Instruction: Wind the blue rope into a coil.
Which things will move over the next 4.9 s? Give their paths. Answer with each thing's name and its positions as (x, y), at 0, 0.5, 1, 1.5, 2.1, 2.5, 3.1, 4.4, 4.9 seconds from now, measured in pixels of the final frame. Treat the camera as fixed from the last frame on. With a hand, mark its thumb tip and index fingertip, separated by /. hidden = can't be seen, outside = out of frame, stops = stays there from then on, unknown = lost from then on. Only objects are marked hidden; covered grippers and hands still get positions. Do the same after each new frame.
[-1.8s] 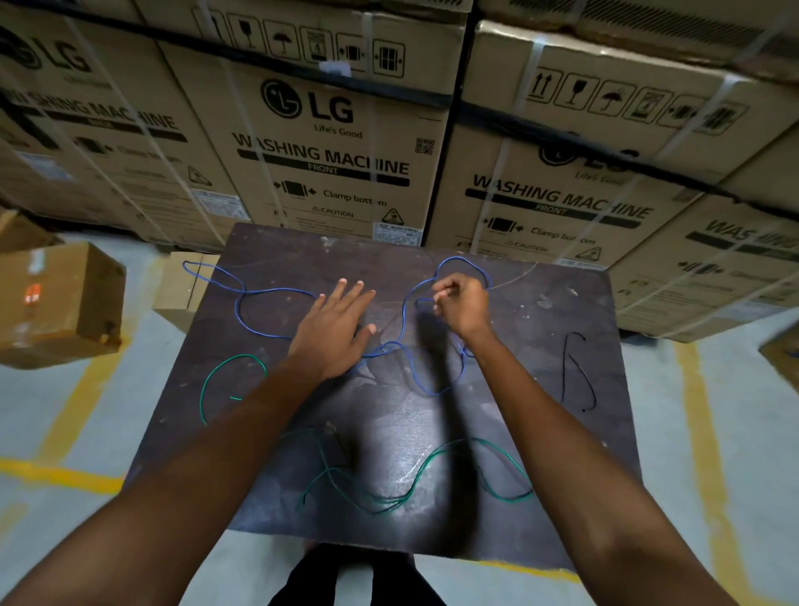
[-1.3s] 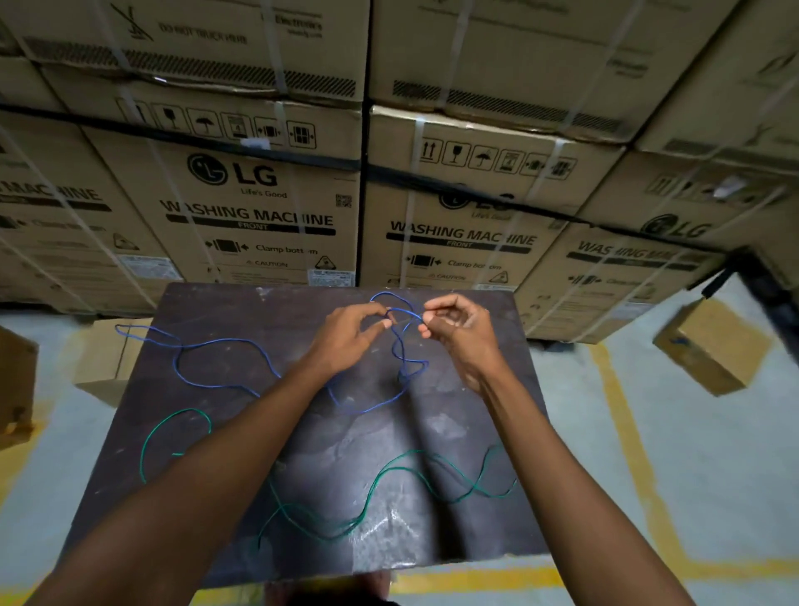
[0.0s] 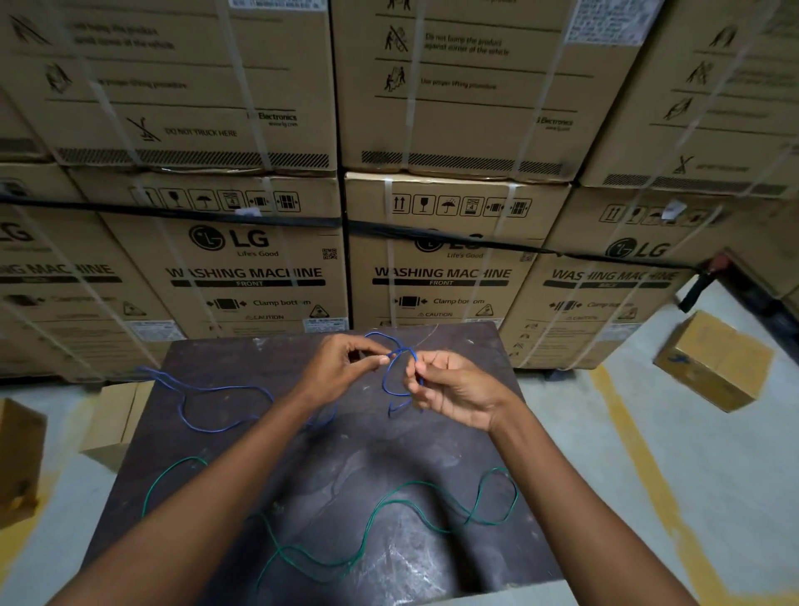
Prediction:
blue rope: (392, 369) (403, 367) (388, 373) (388, 356) (401, 327) (373, 341) (362, 240) (335, 243) (361, 183)
left hand: (387, 360)/(391, 355) (400, 371)/(408, 376) (398, 355)/(394, 360) (383, 309)/(389, 321) (391, 353)/(403, 362) (365, 293)/(355, 308) (356, 303)/(373, 311) (330, 212)/(330, 256) (348, 273)/(372, 283)
right hand: (408, 362)/(400, 372) (432, 322)/(420, 315) (404, 357)/(387, 365) (398, 348)/(387, 348) (408, 285)/(400, 288) (382, 332)/(370, 345) (371, 216)/(354, 215) (351, 234)/(335, 248) (371, 168)/(354, 167)

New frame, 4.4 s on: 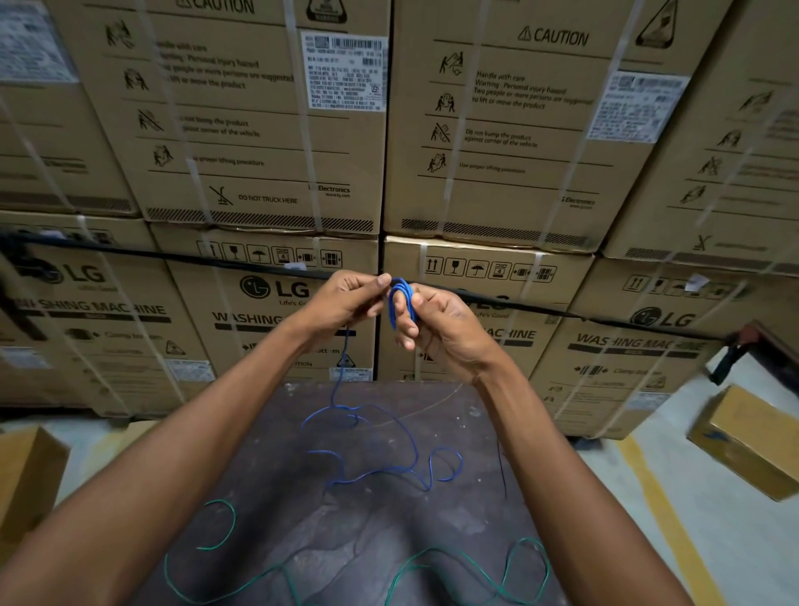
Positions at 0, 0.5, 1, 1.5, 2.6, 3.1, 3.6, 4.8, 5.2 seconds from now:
blue rope: (401, 304) (424, 256) (397, 320) (397, 250) (387, 279) (416, 230) (379, 295) (384, 305) (396, 248)
left hand: (389, 275)/(384, 313) (398, 328)/(417, 338) (372, 285)/(369, 291) (385, 270)/(395, 288) (377, 251)/(377, 273) (371, 299)/(377, 318) (361, 249)/(366, 262) (358, 266)/(353, 281) (366, 290)/(375, 304)
right hand: (408, 296)/(395, 307) (427, 241)/(414, 240) (393, 314)/(382, 330) (405, 237)/(387, 242) (398, 263)/(373, 276) (412, 237)/(402, 246) (381, 281)/(362, 301) (381, 295)/(368, 318) (413, 229)/(390, 244)

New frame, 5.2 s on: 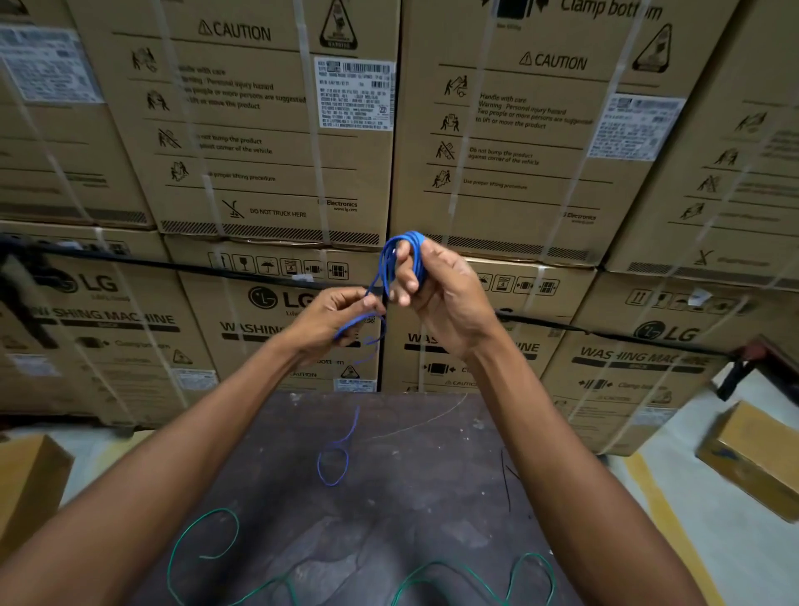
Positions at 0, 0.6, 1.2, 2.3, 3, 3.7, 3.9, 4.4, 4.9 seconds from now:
blue rope: (402, 260) (420, 257) (394, 281) (397, 266) (392, 227) (377, 267) (375, 251) (397, 187) (404, 184)
left hand: (373, 300)/(382, 314) (370, 321)/(372, 332) (379, 262)/(390, 272) (382, 235)/(380, 237) (377, 271)/(388, 283) (371, 244)/(362, 247) (365, 213)/(356, 218) (361, 248)/(373, 264) (376, 285)/(392, 291)
right hand: (418, 242)/(397, 256) (412, 268)/(409, 279) (397, 268)/(381, 276) (395, 257)/(389, 274) (401, 215)/(379, 212) (382, 262)/(372, 277) (380, 240)/(358, 251) (407, 171)/(380, 165) (410, 174)/(391, 159)

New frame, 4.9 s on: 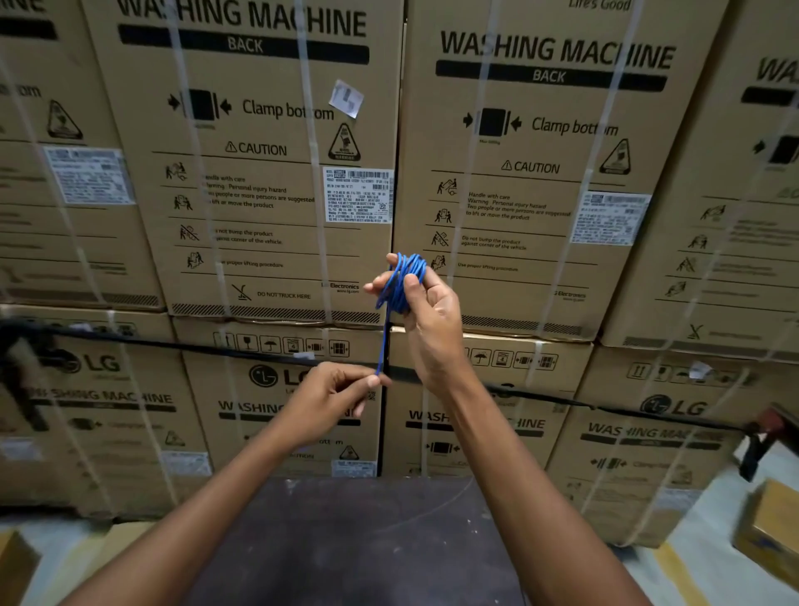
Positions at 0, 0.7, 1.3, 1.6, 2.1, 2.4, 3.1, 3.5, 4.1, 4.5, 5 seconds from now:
blue rope: (402, 282) (371, 355) (398, 306) (405, 326) (370, 383) (378, 349) (425, 319) (385, 373) (388, 367) (381, 369) (380, 354)
left hand: (376, 375)/(392, 380) (354, 296)/(355, 311) (382, 364)/(398, 377) (383, 373)/(379, 383) (358, 341)/(353, 342) (363, 334)/(372, 346) (378, 396)/(373, 409) (362, 348)/(356, 346) (365, 352)/(379, 333) (367, 356)/(370, 354) (359, 343)/(358, 341)
right hand: (407, 275)/(390, 262) (373, 353)/(356, 359) (399, 299)/(391, 298) (396, 329)/(392, 334) (372, 376)/(364, 393) (386, 338)/(372, 350) (421, 317)/(411, 317) (386, 364)/(382, 383) (392, 358)/(388, 370) (386, 360)/(381, 372) (392, 341)/(383, 349)

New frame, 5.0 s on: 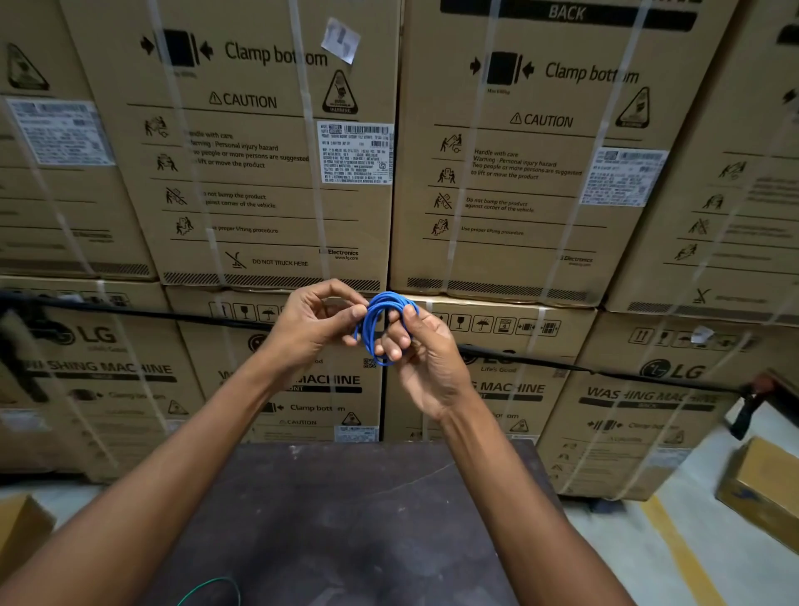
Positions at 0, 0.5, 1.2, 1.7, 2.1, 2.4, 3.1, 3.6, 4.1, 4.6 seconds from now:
blue rope: (387, 322) (382, 329) (365, 332) (359, 341) (355, 338) (357, 339) (357, 356) (343, 371) (336, 383) (397, 412)
left hand: (364, 311)/(363, 308) (369, 330)/(355, 319) (355, 328)/(340, 321) (348, 340)/(335, 328) (347, 334)/(334, 327) (347, 337)/(335, 330) (349, 353)/(358, 346) (335, 359)/(339, 375) (331, 374)/(333, 391) (390, 403)/(388, 413)
right hand: (399, 308)/(389, 316) (390, 312)/(383, 322) (370, 305)/(353, 311) (358, 307)/(349, 326) (359, 302)/(355, 324) (365, 301)/(358, 315) (370, 328)/(374, 328) (359, 349)/(359, 349) (354, 383)/(363, 380) (411, 415)/(422, 408)

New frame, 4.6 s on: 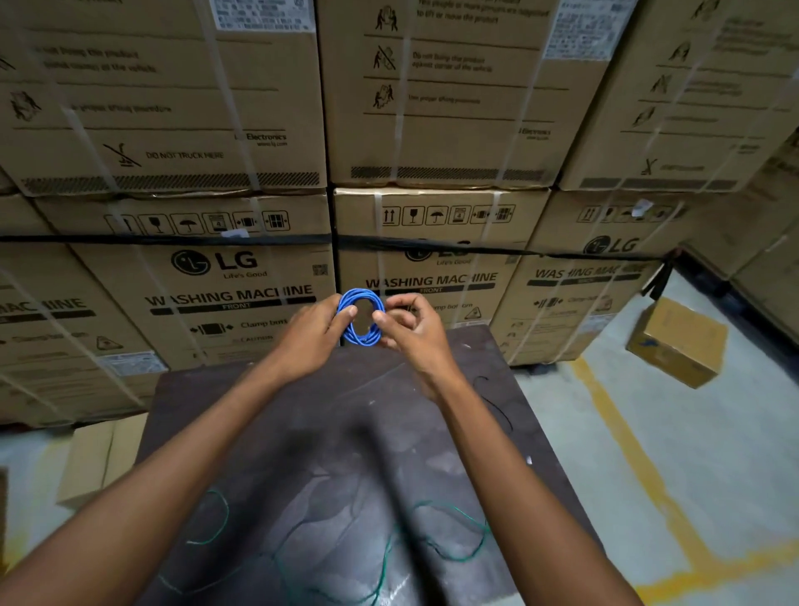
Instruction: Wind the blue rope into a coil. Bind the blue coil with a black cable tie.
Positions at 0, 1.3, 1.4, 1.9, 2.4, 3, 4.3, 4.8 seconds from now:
blue rope: (361, 316) (396, 282) (397, 283) (388, 290) (396, 324) (438, 394) (417, 420) (411, 417)
black cable tie: (479, 379) (479, 379) (479, 379) (479, 379) (479, 379) (479, 379) (446, 411) (433, 395)
left hand: (352, 307)/(351, 318) (383, 270)/(373, 255) (382, 272)/(380, 286) (377, 276)/(378, 293) (387, 312)/(383, 327) (431, 382)/(425, 398) (409, 404)/(402, 420) (404, 405)/(401, 421)
right hand: (377, 317)/(388, 308) (409, 285)/(420, 279) (409, 286)/(421, 280) (402, 294)/(410, 288) (424, 340)/(423, 325) (472, 417)/(474, 411) (459, 394)/(450, 385) (457, 381)/(451, 381)

